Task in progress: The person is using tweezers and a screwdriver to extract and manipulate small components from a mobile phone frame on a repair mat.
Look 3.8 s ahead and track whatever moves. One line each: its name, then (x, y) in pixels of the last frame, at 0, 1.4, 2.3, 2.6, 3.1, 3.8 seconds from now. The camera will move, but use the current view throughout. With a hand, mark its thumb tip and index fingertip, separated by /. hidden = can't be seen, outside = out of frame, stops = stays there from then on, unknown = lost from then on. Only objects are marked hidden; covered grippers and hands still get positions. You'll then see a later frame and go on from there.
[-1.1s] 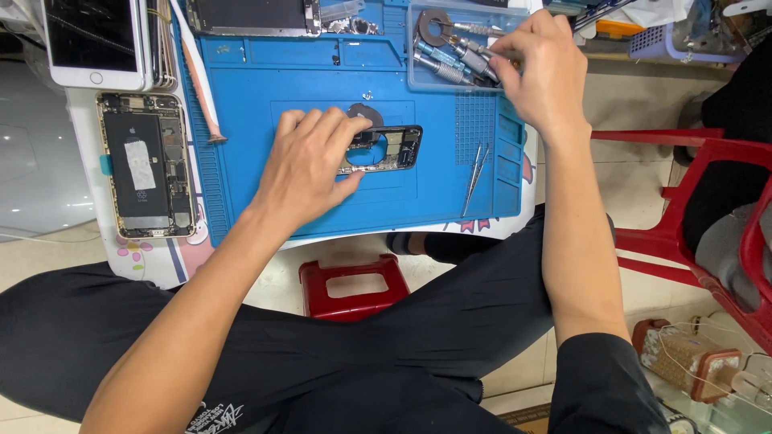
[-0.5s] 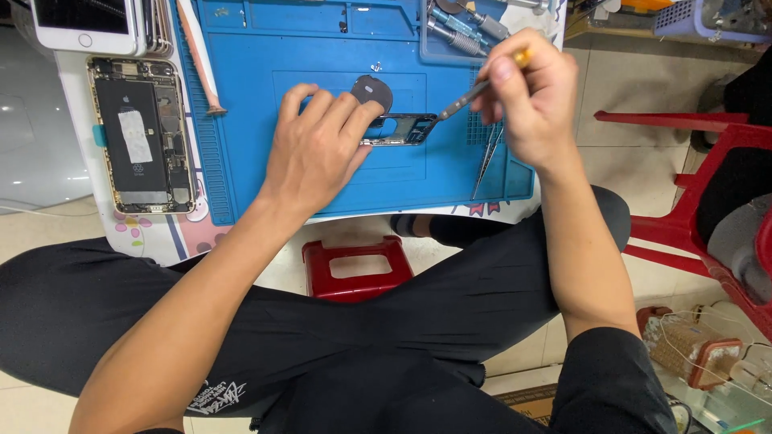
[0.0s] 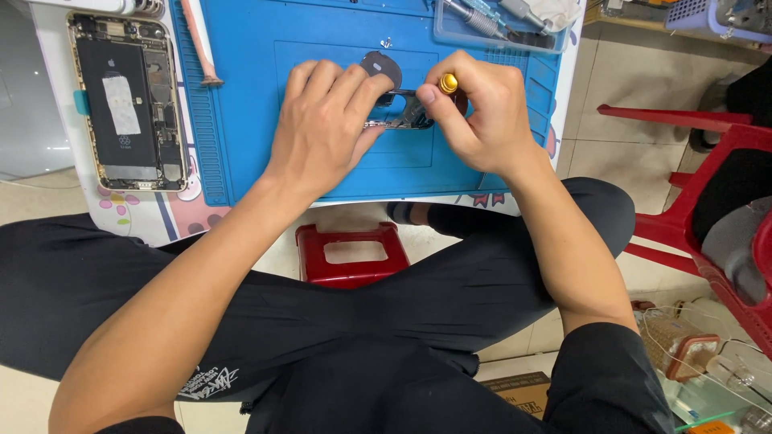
precision screwdriver with gold cap: (444, 89) (433, 79) (421, 96) hidden hidden hidden
right hand: (426, 85)/(432, 98) (415, 85)/(420, 61) (392, 90)/(416, 80) (419, 81)/(402, 67) (424, 91)/(402, 75) (412, 72)/(406, 69)

